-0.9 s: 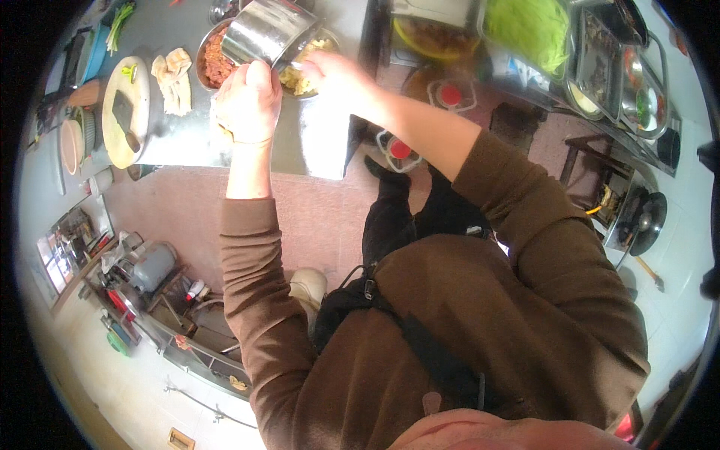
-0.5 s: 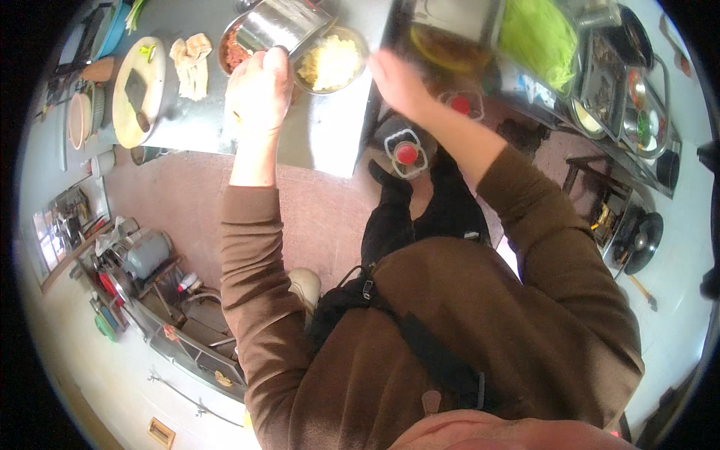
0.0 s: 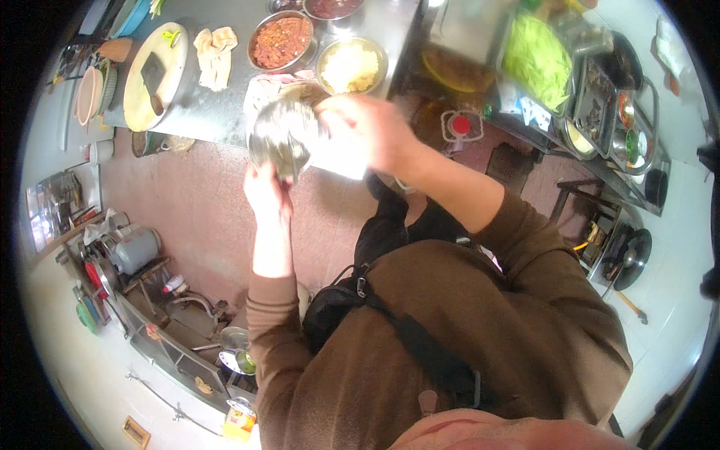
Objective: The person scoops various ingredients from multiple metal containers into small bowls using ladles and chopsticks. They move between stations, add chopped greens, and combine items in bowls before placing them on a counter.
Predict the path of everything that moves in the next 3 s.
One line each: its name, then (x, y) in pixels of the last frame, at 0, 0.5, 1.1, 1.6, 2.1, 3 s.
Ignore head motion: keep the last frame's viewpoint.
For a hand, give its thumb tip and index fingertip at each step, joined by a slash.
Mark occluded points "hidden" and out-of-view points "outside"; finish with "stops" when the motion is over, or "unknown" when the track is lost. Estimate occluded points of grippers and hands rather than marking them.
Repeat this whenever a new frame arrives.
steel grinder pot: (288, 133) (268, 267) (293, 299) (297, 301) (309, 321) (280, 335)
small steel bowl of chopped garlic: (351, 66) (360, 76) (586, 108) (495, 37) (474, 29) (474, 29)
left hand: (268, 163)/(269, 158) (266, 289)/(262, 282) (294, 319)/(292, 318) (299, 324)/(297, 322) (316, 344)/(311, 342) (290, 346)/(289, 343)
right hand: (339, 114)/(334, 106) (388, 86)/(384, 86) (591, 128)/(586, 127) (510, 62)/(506, 58) (460, 48)/(452, 48) (411, 165)/(415, 171)

